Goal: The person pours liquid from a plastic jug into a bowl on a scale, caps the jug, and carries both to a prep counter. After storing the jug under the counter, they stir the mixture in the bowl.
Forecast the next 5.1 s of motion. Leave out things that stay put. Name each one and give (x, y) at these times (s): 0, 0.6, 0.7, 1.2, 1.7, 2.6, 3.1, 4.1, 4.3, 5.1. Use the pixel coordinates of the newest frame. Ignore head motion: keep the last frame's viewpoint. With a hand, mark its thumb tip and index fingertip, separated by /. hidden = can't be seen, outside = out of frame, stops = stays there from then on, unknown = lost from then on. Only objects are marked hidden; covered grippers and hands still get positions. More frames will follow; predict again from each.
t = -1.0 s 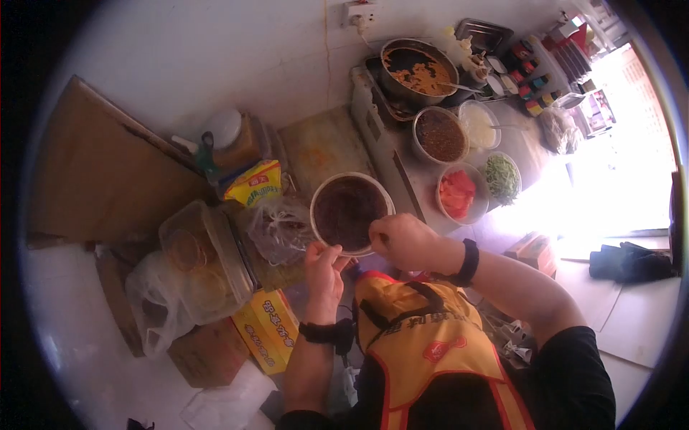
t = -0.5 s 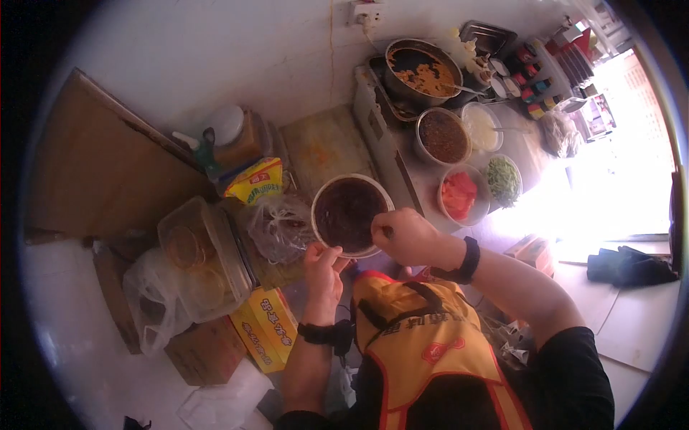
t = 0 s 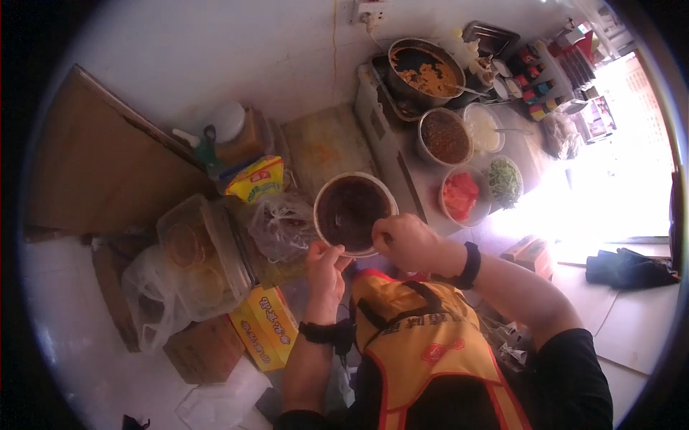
stirring utensil: (374, 233) (368, 230) (365, 224) (363, 221) (364, 224) (360, 226) (360, 223) (366, 231) hidden hidden
right hand: (380, 239)/(378, 237) (373, 240)/(375, 241) (370, 232)/(371, 233) (374, 229)/(370, 229) (370, 229)/(367, 229) (367, 237)/(366, 237) (369, 231)/(368, 230) (371, 238)/(372, 236) (373, 257)/(375, 255) (383, 249)/(380, 242)

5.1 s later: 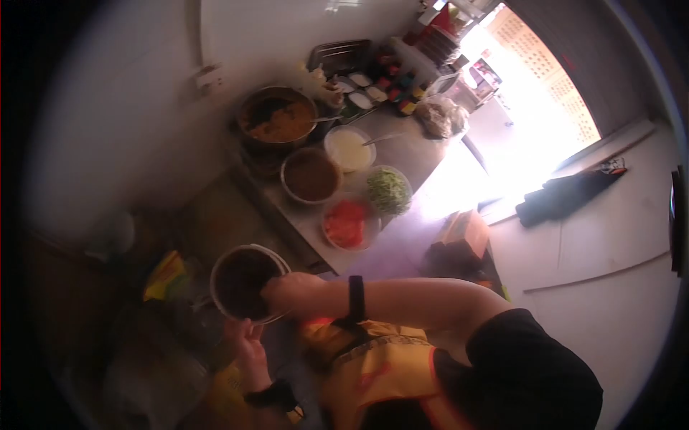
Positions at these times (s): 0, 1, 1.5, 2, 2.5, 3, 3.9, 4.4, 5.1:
left hand: (248, 323)/(238, 310) (251, 320)/(243, 319) (252, 319)/(243, 320) stops

